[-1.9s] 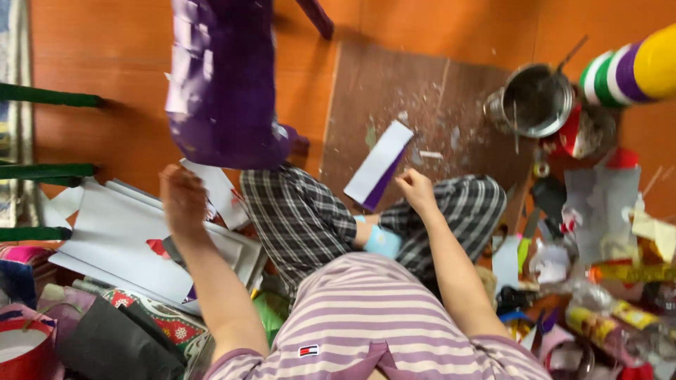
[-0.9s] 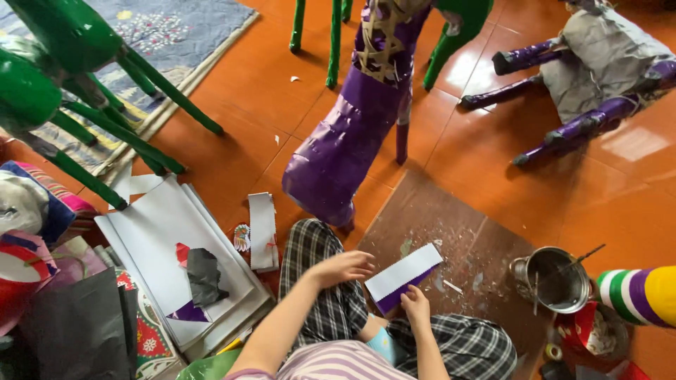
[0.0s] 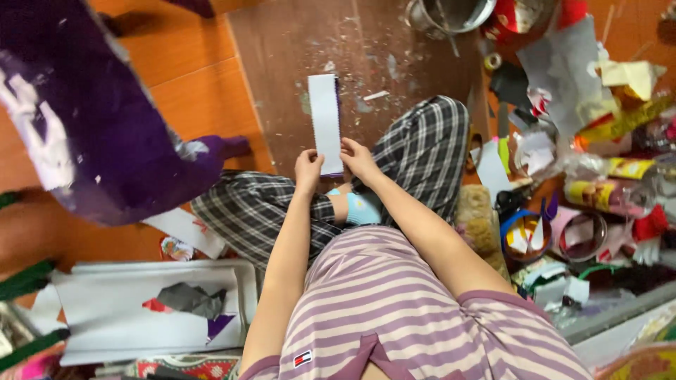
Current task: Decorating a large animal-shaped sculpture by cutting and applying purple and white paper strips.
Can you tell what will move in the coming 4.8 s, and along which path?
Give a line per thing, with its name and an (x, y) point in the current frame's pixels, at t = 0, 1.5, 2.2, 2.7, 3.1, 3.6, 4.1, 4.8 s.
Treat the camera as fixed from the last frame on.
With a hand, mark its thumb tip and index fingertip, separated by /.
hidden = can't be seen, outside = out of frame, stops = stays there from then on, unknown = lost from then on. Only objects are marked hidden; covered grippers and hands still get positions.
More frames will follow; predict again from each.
pale blue-white paper rectangle: (492, 169) (522, 154) (525, 117) hidden hidden hidden hidden (510, 165)
left hand: (323, 155)/(316, 150) (319, 188)/(319, 178) (306, 187)/(308, 173) (289, 200)/(296, 187) (275, 218)/(278, 202) (276, 216)/(280, 200) (268, 224)/(273, 205) (200, 289)/(187, 287)
right hand: (338, 155)/(340, 136) (532, 171)/(549, 151) (549, 134)/(550, 130) (497, 136)/(500, 125) (337, 195)/(337, 193) (340, 183)/(338, 184) (340, 183)/(338, 184) (338, 192)/(335, 189)

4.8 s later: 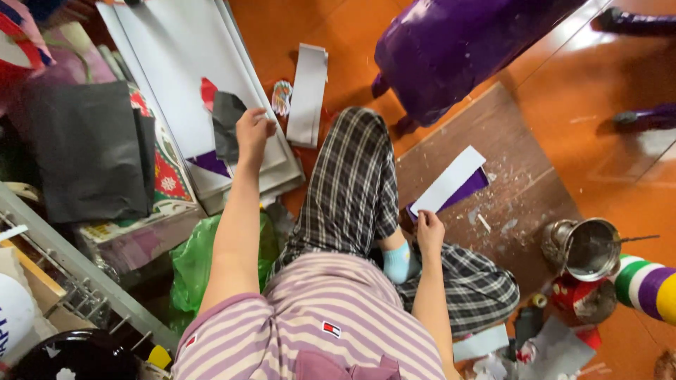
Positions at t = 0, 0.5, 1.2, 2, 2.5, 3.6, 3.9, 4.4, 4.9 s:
folded purple-and-white paper strip: (307, 95) (307, 93) (320, 99) (412, 230) (427, 186) (370, 200) (357, 199) (372, 211) (414, 223)
left hand: (270, 122)/(267, 108) (311, 139)/(295, 112) (314, 118)/(318, 106) (441, 245)/(441, 220) (451, 168)/(463, 200) (368, 189)/(371, 180) (385, 187)/(389, 182) (413, 206)/(420, 204) (454, 216)/(465, 215)
right hand: (420, 215)/(417, 210) (417, 213)/(414, 210) (406, 212)/(408, 202) (475, 238)/(475, 228) (439, 246)/(445, 242) (449, 233)/(453, 229) (410, 219)/(414, 214) (431, 227)/(433, 220) (479, 237)/(484, 233)

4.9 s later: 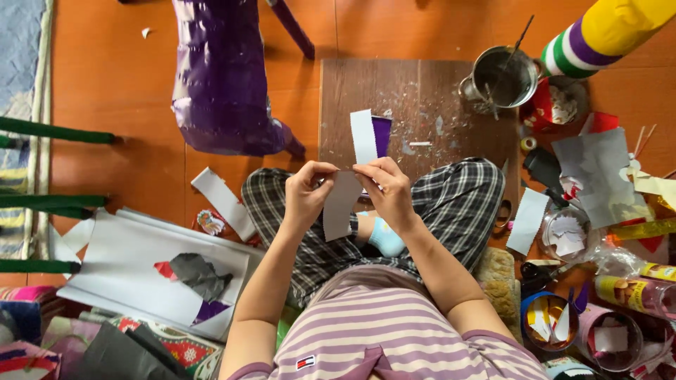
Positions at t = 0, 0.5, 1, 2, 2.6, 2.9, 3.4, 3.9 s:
folded purple-and-white paper strip: (340, 203) (359, 187) (357, 176) (373, 189) (376, 197) (366, 185) (358, 183) (360, 196)
gold-handled scissors: (503, 208) (503, 208) (503, 208) (503, 208) (503, 208) (503, 208) (503, 208) (508, 188)
left hand: (333, 178)/(334, 171) (346, 173)/(355, 169) (341, 158)/(355, 168) (336, 165)/(390, 146) (377, 177)/(391, 159) (355, 159)/(367, 141) (347, 141)/(358, 138) (352, 154)/(359, 154)
right hand: (357, 173)/(353, 169) (366, 162)/(366, 161) (334, 221)/(331, 221) (380, 186)/(378, 184) (380, 170)/(386, 158) (370, 180)/(367, 166) (376, 196)/(378, 196) (508, 206)/(509, 196)

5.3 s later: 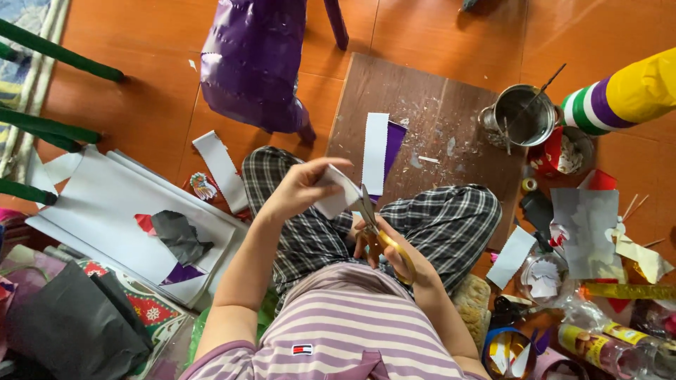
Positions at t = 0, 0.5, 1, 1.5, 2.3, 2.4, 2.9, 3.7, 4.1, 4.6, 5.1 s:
folded purple-and-white paper strip: (337, 192) (329, 202) (334, 213) (347, 208) (340, 181) (338, 185) (331, 195) (355, 201) (364, 201) (371, 195) (428, 162)
gold-handled scissors: (378, 233) (364, 239) (363, 236) (384, 220) (343, 230) (340, 236) (396, 226) (381, 223) (451, 225) (469, 295) (477, 296)
left hand: (341, 188)/(344, 162) (335, 201)/(346, 186) (343, 211)/(351, 209) (352, 206)/(364, 198) (345, 172)/(350, 179) (346, 174)/(349, 174) (339, 166)/(348, 169) (367, 199)/(357, 214) (389, 188)/(379, 194) (390, 181)/(392, 183) (408, 161)/(414, 158)
right hand: (393, 249)/(355, 226) (379, 237)/(347, 241) (375, 235)/(344, 236) (359, 225)/(372, 192) (355, 231)/(345, 215) (353, 236)/(340, 222) (399, 245)/(370, 217) (404, 224)/(361, 222) (449, 227)/(425, 236) (473, 272)/(476, 271) (436, 176)/(435, 171)

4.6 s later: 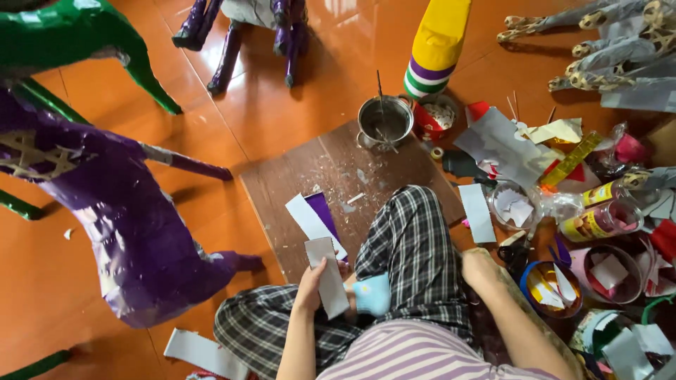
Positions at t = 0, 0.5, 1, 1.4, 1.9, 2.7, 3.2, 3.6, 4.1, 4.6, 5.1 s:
short white serrated paper strip: hidden hidden hidden hidden (307, 233) (295, 232) stops
folded purple-and-white paper strip: (326, 277) (343, 219) (384, 164) (387, 169) stops
thin wooden glue stick: (388, 140) (388, 140) (388, 140) (388, 140) (388, 140) (367, 141) (367, 148) (316, 222) (294, 225) (328, 268) (337, 252)
left hand: (329, 255)/(335, 253) (327, 232)/(331, 224) (319, 248)/(324, 245) (324, 246)/(316, 230) (303, 246)/(306, 245) (306, 246)/(296, 243) (305, 247)/(297, 241) (307, 245)/(300, 239) (307, 253)/(307, 248) (299, 246)/(302, 246) (301, 246)/(302, 246)
right hand: (458, 255)/(460, 252) (357, 222)/(353, 220) (400, 163)/(402, 166) (356, 191)/(358, 197) (353, 161)/(354, 162) (371, 160)/(372, 153) (375, 162)/(367, 165) (338, 234)/(334, 227) (318, 237)/(305, 230) (350, 279)/(341, 272) (359, 270)/(349, 259)

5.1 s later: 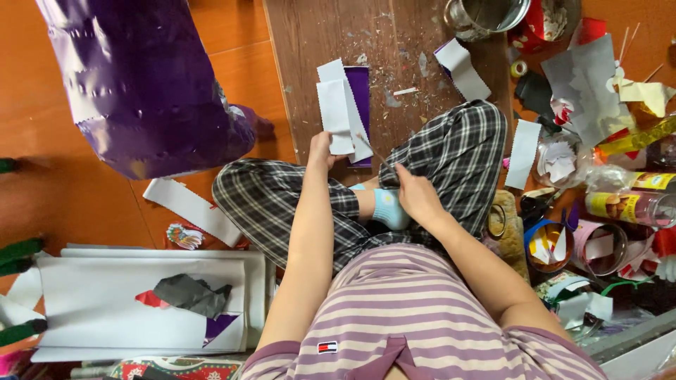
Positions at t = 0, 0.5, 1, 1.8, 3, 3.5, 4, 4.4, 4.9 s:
short white serrated paper strip: (335, 116) (343, 127) (345, 125) (363, 155) stops
thin wooden glue stick: (378, 155) (348, 116) (346, 113) (418, 96) (409, 145) (412, 151) (416, 151) (409, 142) (393, 145)
left hand: (335, 134)/(331, 132) (339, 139)/(334, 139) (344, 139)/(336, 136) (333, 126)/(332, 119) (368, 122)/(369, 115) (360, 127)/(365, 122) (344, 121)/(351, 119) (358, 128)/(377, 128) (388, 138)/(382, 142)
right hand: (404, 186)/(394, 170) (370, 143)/(355, 125) (366, 137)/(355, 123) (417, 132)/(425, 124) (416, 160)/(421, 151) (421, 158)/(422, 152) (428, 158)/(430, 153) (423, 161)/(422, 157) (406, 173)/(396, 171)

